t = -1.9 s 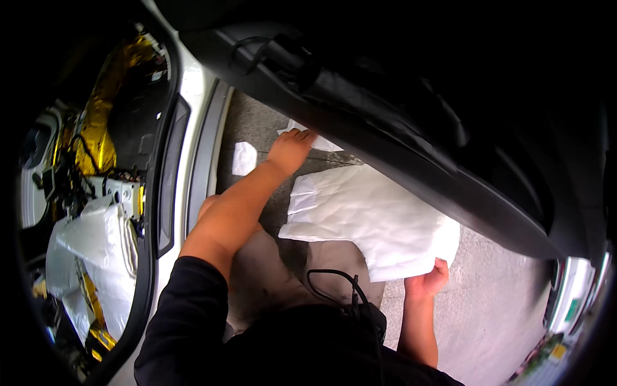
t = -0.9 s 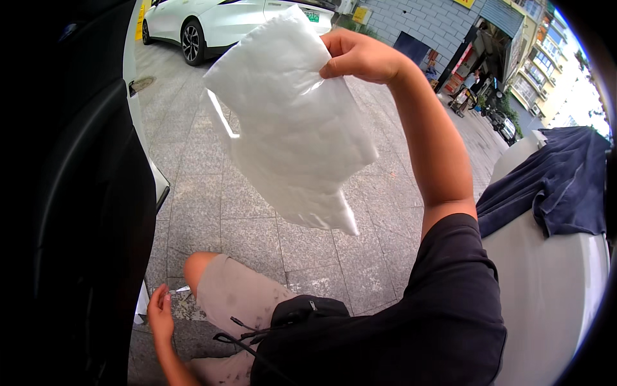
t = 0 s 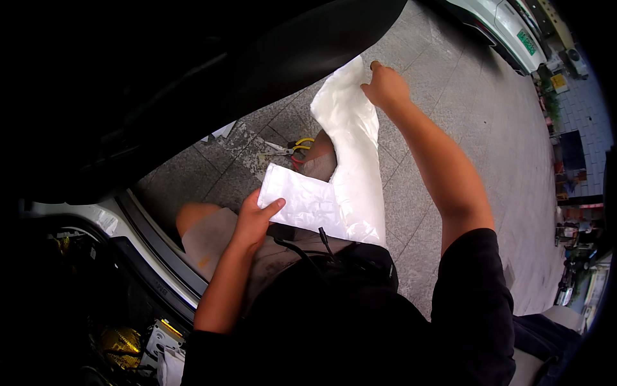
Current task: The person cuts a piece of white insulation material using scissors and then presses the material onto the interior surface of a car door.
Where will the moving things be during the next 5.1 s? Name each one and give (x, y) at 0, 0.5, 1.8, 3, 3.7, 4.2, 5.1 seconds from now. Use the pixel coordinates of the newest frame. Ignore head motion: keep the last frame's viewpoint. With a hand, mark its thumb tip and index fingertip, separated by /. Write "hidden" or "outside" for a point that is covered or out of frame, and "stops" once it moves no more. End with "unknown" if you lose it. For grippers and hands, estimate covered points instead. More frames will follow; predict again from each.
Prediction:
white quilted insulation pad: (352, 159) (350, 167) (344, 173) (352, 169) (337, 167) (334, 169) (340, 164)
long white backing paper strip: (304, 201) (294, 208) (296, 213) (293, 206) (288, 198) (285, 198) (292, 197)
car door with black inner panel: (202, 68) (202, 68) (202, 68) (241, 81) (215, 123) stops
left hand: (285, 200)/(284, 189) (276, 209)/(275, 198) (277, 217)/(274, 205) (268, 208)/(265, 190) (315, 237)/(315, 230) (315, 235)/(316, 230) (262, 180)/(261, 176)
right hand: (372, 85)/(376, 69) (341, 91)/(344, 74) (316, 92)/(316, 81) (358, 63)/(358, 63) (339, 230)/(334, 232) (334, 242)/(325, 241) (305, 252)/(297, 242)

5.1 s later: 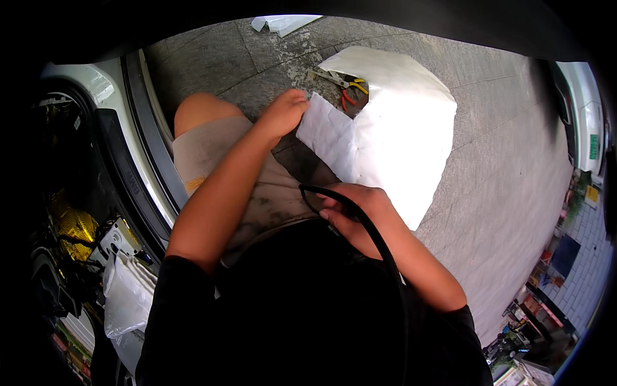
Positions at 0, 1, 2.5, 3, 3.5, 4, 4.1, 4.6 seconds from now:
white quilted insulation pad: (400, 130) (401, 98) stops
long white backing paper strip: (330, 135) (331, 177) (345, 184) (341, 183) stops
left hand: (307, 101)/(307, 96) (341, 144)/(347, 142) (345, 157)/(349, 153) (346, 154)/(351, 153) (346, 150)/(353, 151) (346, 158)/(350, 155) (344, 159)/(347, 155) (342, 149)/(349, 151)
right hand: (329, 213)/(325, 196) (357, 146)/(355, 149) (363, 150)/(357, 154) (360, 154)/(358, 154) (358, 155)/(365, 152) (358, 157)/(357, 155) stops

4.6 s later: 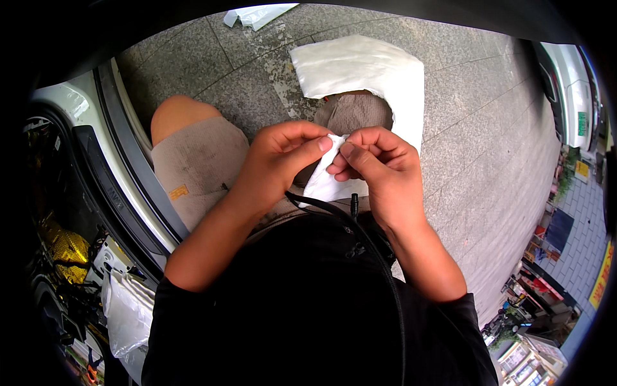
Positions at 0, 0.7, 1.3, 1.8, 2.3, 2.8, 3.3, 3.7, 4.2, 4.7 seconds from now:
white quilted insulation pad: (384, 80) (392, 100) (385, 97) (371, 111) (358, 116) (370, 121) (462, 123) (471, 121) (479, 112) (479, 110)
long white backing paper strip: (326, 180) (339, 155) (351, 166) (424, 191) (435, 167) stops
small white backing paper pieces: hidden hidden hidden hidden hidden hidden (465, 149) (478, 152) (480, 142) (479, 136)
left hand: (327, 143)/(334, 143) (297, 118)/(303, 119) (281, 100)/(283, 101) (263, 93)/(266, 95) (239, 88)/(242, 90) (265, 66)/(271, 58) (452, 191)/(466, 182) (451, 191)/(467, 182) (446, 174)/(464, 169) (442, 155)/(464, 143)
right hand: (347, 146)/(342, 147) (361, 164)/(364, 163) (394, 187)/(396, 188) (469, 196)/(471, 196) (416, 183)/(410, 182) (421, 185)/(412, 182) (450, 199)/(452, 180) (452, 187)/(465, 164) (451, 177)/(471, 153) (450, 164)/(485, 134)

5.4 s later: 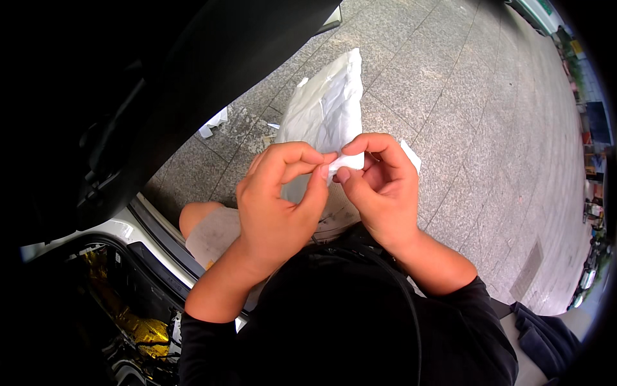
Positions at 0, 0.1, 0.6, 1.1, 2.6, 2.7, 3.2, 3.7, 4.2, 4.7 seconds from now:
white quilted insulation pad: (323, 116) (323, 115) (317, 112) (312, 112) (334, 147) (336, 156) (345, 155) (329, 168) (341, 160) (339, 151)
small white backing paper pieces: (339, 121) (340, 122) (333, 121) (327, 121) (331, 145) (334, 136) (312, 119) (348, 128) (342, 138) (331, 142)
left hand: (322, 169)/(314, 161) (323, 168)/(315, 160) (316, 163)/(311, 154) (315, 168)/(314, 164) (302, 138)/(305, 141) (299, 123)/(304, 126) (294, 87)/(302, 88) (354, 136)/(355, 121) (348, 140)/(348, 133) (338, 147)/(337, 139)
right hand: (342, 175)/(348, 145) (342, 175)/(350, 147) (339, 166)/(345, 137) (334, 167)/(345, 150) (385, 172)/(391, 160) (400, 173)/(403, 165) (406, 184)/(389, 152) (387, 139)/(371, 141) (369, 140)/(365, 139) (355, 138)/(355, 132)

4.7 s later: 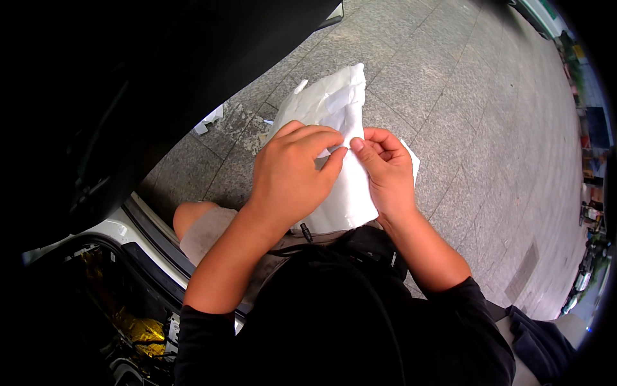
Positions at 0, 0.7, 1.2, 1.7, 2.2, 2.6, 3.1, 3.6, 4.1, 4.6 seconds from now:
white quilted insulation pad: (337, 154) (335, 154) (339, 156) (334, 158) (326, 163) (323, 170) (334, 164) (318, 144) (329, 164) (327, 170)
small white backing paper pieces: (330, 145) (315, 153) (313, 148) (295, 116) (332, 129) (333, 139) (335, 154) (323, 153) (311, 151) (307, 158)
left hand: (337, 150)/(336, 142) (338, 148)/(333, 141) (335, 144)/(331, 141) (269, 108)/(278, 107) (323, 107)/(328, 106) (333, 119)/(335, 117) (340, 135)/(341, 123) (352, 165)/(352, 144) (327, 145)/(327, 137) (325, 150)/(321, 134)
right hand: (355, 141)/(355, 134) (356, 146)/(359, 140) (355, 144)/(357, 138) (382, 157)/(373, 132) (386, 134)/(368, 128) (349, 134)/(345, 133) (355, 124)/(347, 124) (357, 127)/(355, 126) (363, 128)/(359, 130) (336, 135)/(339, 129)

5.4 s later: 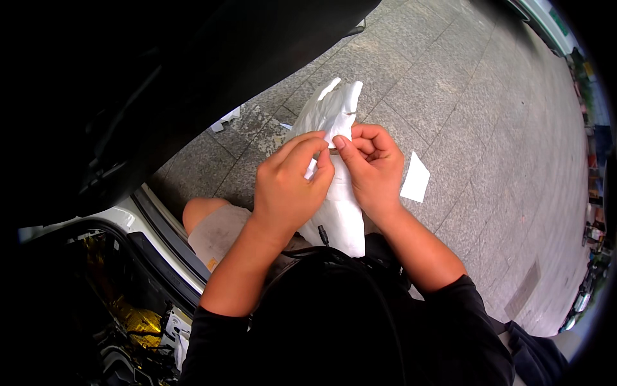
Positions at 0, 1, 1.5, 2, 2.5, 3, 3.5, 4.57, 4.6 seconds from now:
white quilted insulation pad: (337, 174) (319, 174) (343, 160) (331, 153) (216, 164) (91, 267) (96, 235) (108, 276) (112, 279)
small white backing paper pieces: (311, 167) (277, 137) (253, 151) hidden hidden hidden hidden hidden hidden
left hand: (324, 153)/(323, 142) (264, 126)/(270, 125) (255, 147)/(251, 142) (264, 179)/(253, 138) (196, 231)/(193, 165) (87, 343)/(58, 286) (102, 370)/(81, 362) (105, 348)/(89, 342) (110, 350)/(94, 346)
right hand: (339, 140)/(344, 136) (343, 136)/(348, 127) (404, 117)/(402, 114) (387, 110)/(393, 104) (227, 191)/(226, 168) (252, 152)/(251, 137) (211, 122)/(197, 109) (98, 146)/(97, 141) (103, 142)/(103, 138)

